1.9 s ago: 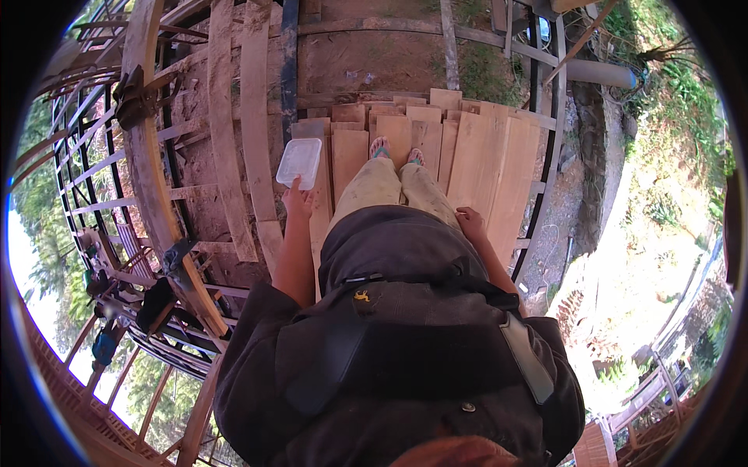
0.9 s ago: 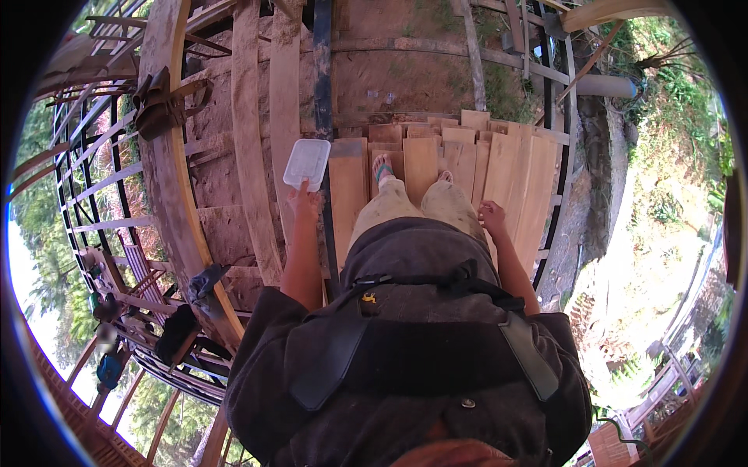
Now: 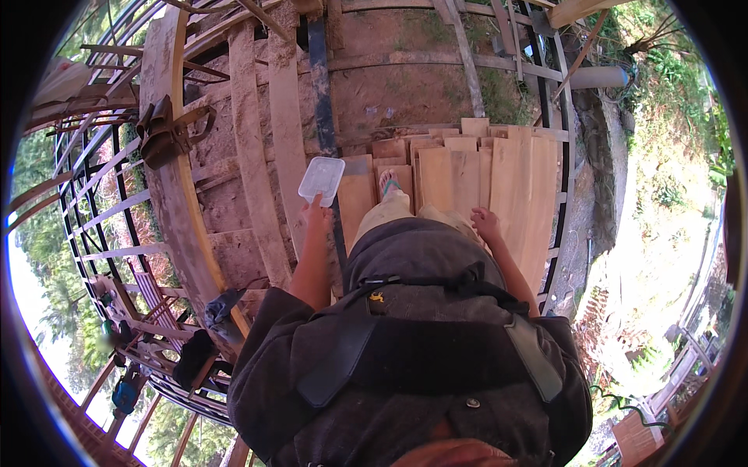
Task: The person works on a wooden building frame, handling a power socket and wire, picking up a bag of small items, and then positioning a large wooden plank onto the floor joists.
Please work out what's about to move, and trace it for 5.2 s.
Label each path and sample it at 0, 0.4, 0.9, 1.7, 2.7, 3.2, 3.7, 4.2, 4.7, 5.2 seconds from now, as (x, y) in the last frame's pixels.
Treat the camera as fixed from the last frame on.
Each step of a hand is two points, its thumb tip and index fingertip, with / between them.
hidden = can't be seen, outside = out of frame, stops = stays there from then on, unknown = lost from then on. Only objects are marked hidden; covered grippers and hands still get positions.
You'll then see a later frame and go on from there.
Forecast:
clear plastic container: (321, 181) (317, 187) (311, 172) (389, 61) outside outside outside hidden hidden hidden
left hand: (321, 195)/(311, 198) (316, 199)/(310, 203) (309, 182)/(303, 184) (383, 71)/(369, 74) outside outside outside outside outside unknown
right hand: (474, 215)/(473, 210) (478, 212)/(478, 208) (491, 187)/(489, 188) (517, 168)/(514, 169) (539, 21)/(536, 23) outside outside unknown

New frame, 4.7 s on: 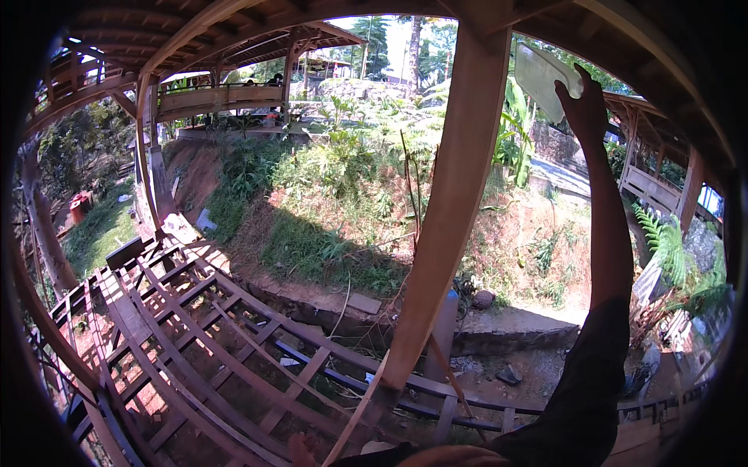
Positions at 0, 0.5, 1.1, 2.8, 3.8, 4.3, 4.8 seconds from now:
clear plastic container: (546, 79) (571, 58) hidden hidden hidden hidden hidden
left hand: (310, 433)/(309, 430) (390, 314)/(380, 294) (474, 199)/(458, 172) (401, 286)/(396, 275) (243, 395)/(242, 398) (203, 358)/(204, 361) (174, 365)/(177, 369)
right hand: (558, 85)/(577, 67) (577, 53)/(596, 36) outside (474, 235)/(476, 226) (353, 321)/(355, 324) (323, 326)/(324, 331) (246, 292)/(249, 297)

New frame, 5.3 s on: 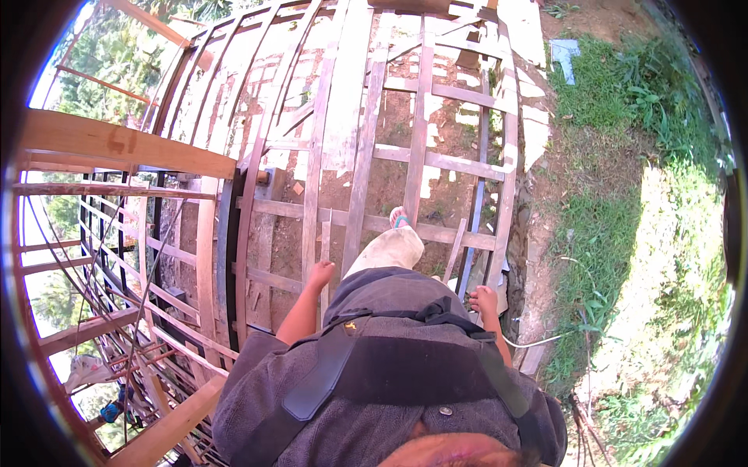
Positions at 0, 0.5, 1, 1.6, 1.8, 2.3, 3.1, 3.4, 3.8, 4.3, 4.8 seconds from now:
short dark steel beam: (409, 5) (409, 5) (409, 5) (409, 5) (409, 5) (409, 5) (409, 5) (404, 3) outside (462, 7) (462, 7)
left hand: (331, 263)/(331, 263) (352, 140)/(351, 141) (336, 119)/(337, 122) (358, 35)/(359, 39) (351, 20)/(351, 24) outside (379, 2)/(382, 12) (374, 1)/(380, 6) outside outside outside/(358, 3)
right hand: (479, 283)/(476, 283) (483, 216)/(480, 219) (493, 77)/(493, 80) (487, 42)/(490, 48) (484, 25)/(485, 31) outside outside outside outside outside (455, 40)/(458, 48)

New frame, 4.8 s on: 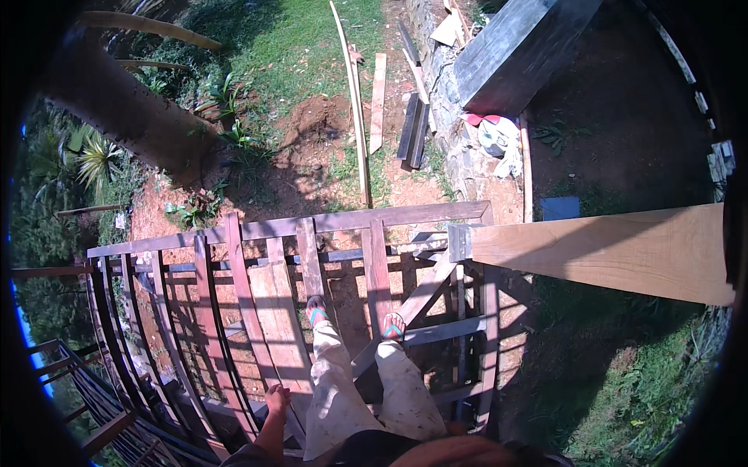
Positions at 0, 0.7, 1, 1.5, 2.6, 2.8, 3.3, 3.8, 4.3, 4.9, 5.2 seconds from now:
wide wooden plank: (280, 327) (280, 327) (280, 327) (280, 327) (280, 327) (280, 327) (280, 327) (280, 327) (311, 360) (318, 390) (302, 408)
left hand: (282, 381)/(284, 381) (390, 324)/(394, 323) (351, 336)/(356, 335) (356, 433)/(361, 430) (402, 449)/(406, 445) (415, 447)/(420, 444) (356, 445)/(359, 439) (355, 411)/(353, 409) (359, 417)/(357, 414) (338, 429)/(343, 416) (328, 436)/(331, 429)
right hand: (436, 413)/(440, 416) (458, 354)/(460, 353) (453, 366)/(453, 364) (433, 382)/(438, 376) (391, 354)/(394, 350) (417, 323)/(420, 320) (332, 384)/(333, 376) (304, 347)/(308, 344) (302, 311)/(307, 305) (293, 329)/(299, 324) (293, 347)/(300, 340)

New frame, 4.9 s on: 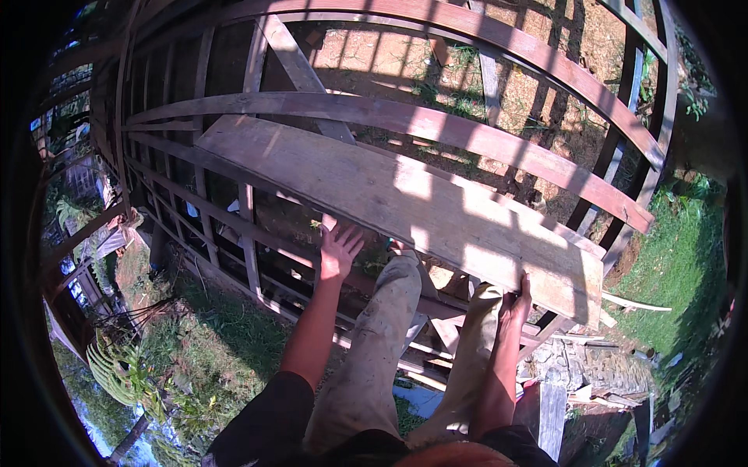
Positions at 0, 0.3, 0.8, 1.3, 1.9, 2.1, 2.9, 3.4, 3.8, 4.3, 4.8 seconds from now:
wide wooden plank: (403, 208) (408, 229) (418, 282) (419, 230) (475, 181) (464, 200) (570, 100) (655, 50) (642, 53) (644, 60) (644, 54)
left hand: (324, 228)/(342, 225) (308, 202)/(320, 199) (315, 257)/(323, 252) (326, 213)/(329, 210) (382, 133)/(381, 138) (387, 131)/(384, 134) (601, 61)/(592, 58) unknown
right hand: (530, 278)/(525, 273) (524, 321)/(520, 311) (568, 379)/(558, 363) (602, 328)/(589, 320) (608, 358)/(600, 344) (565, 386)/(556, 371) (511, 381)/(505, 366) (668, 171)/(663, 164) (652, 73)/(642, 71) (658, 70)/(640, 61) (557, 107)/(545, 103)

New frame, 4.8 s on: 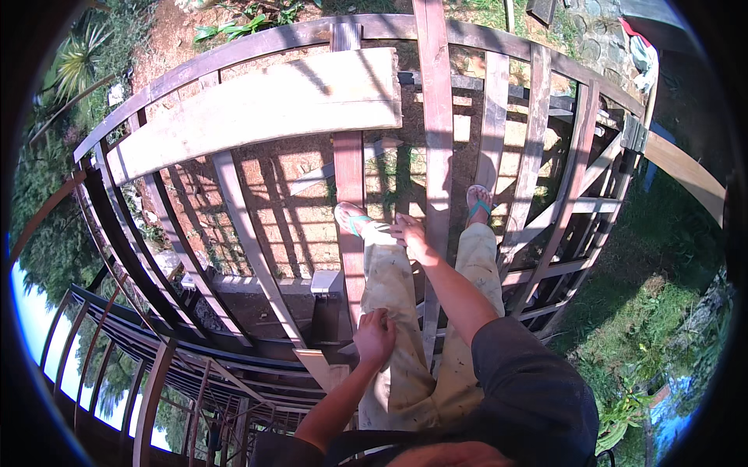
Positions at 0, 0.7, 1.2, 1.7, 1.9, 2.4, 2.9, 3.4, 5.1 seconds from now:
wide wooden plank: (257, 107) (257, 107) (241, 112) (262, 112) (266, 123) (246, 140) (216, 141) (216, 141) hidden
left hand: (392, 319)/(388, 313) (379, 323)/(373, 316) (362, 322)/(357, 318) (298, 237)/(311, 230) (246, 169)/(263, 155) (206, 174)/(214, 168) (270, 296)/(278, 292) (363, 306)/(364, 308) (509, 218)/(526, 212)
right hand: (402, 215)/(400, 214) (394, 131)/(396, 130) (388, 120)/(387, 119) (465, 142)/(465, 145) (488, 161)/(479, 161) (433, 170)/(423, 166) (342, 209)/(341, 195) (479, 309)/(479, 295) (503, 338)/(498, 330)

